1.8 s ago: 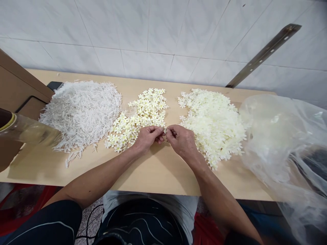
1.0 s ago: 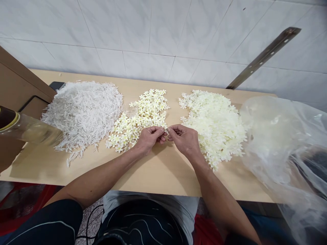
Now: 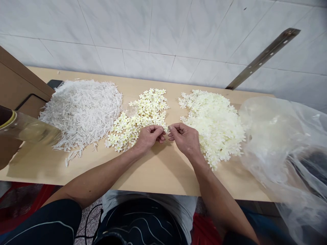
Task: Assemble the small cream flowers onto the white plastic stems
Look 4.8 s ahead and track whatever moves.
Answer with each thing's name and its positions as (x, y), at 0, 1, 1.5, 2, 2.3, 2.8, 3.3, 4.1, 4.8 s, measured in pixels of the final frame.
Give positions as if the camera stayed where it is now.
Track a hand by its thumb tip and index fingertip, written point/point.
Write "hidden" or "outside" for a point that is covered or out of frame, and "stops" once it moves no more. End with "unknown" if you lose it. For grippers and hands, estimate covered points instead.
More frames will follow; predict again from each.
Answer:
right hand: (170, 126)/(169, 129) (193, 125)/(193, 127) (169, 129)/(169, 131) (170, 129)/(169, 131) (170, 129)/(169, 131) (169, 129)/(167, 131) (169, 130)/(165, 131) (169, 127)/(167, 129) (170, 130)/(167, 130)

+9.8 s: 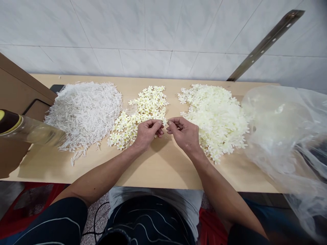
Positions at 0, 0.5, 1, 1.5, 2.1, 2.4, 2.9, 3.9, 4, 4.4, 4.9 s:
right hand: (169, 122)/(168, 122) (169, 122)/(168, 124) (168, 124)/(166, 124) (170, 123)/(168, 123) (168, 123)/(167, 124) (171, 124)/(168, 127) (171, 125)/(169, 126) (193, 116)/(194, 116) (174, 122)/(176, 121) (171, 124)/(170, 125) (169, 124)/(168, 126)

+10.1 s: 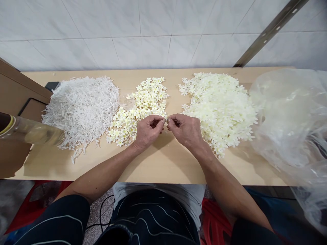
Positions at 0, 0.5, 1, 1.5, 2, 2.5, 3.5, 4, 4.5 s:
white plastic stem with cream flowers: (165, 121) (163, 120) (164, 120) (160, 117) (161, 118) (165, 118) (165, 119) stops
small cream flower: (167, 121) (165, 120) (165, 121) (169, 117) (175, 116) hidden hidden hidden hidden
left hand: (166, 120)/(165, 121) (164, 118)/(163, 120) (162, 121)/(164, 120) (159, 117)/(160, 118) (161, 118)/(161, 120) (164, 119)/(164, 122) (165, 117)/(165, 122) (165, 118)/(166, 122) (167, 120)/(168, 123)
right hand: (170, 120)/(167, 122) (168, 117)/(168, 118) (166, 119)/(166, 122) (172, 119)/(172, 122) (176, 118)/(178, 123) (220, 105)/(223, 107) (168, 118)/(167, 120) (167, 119)/(165, 120) (169, 120)/(165, 124)

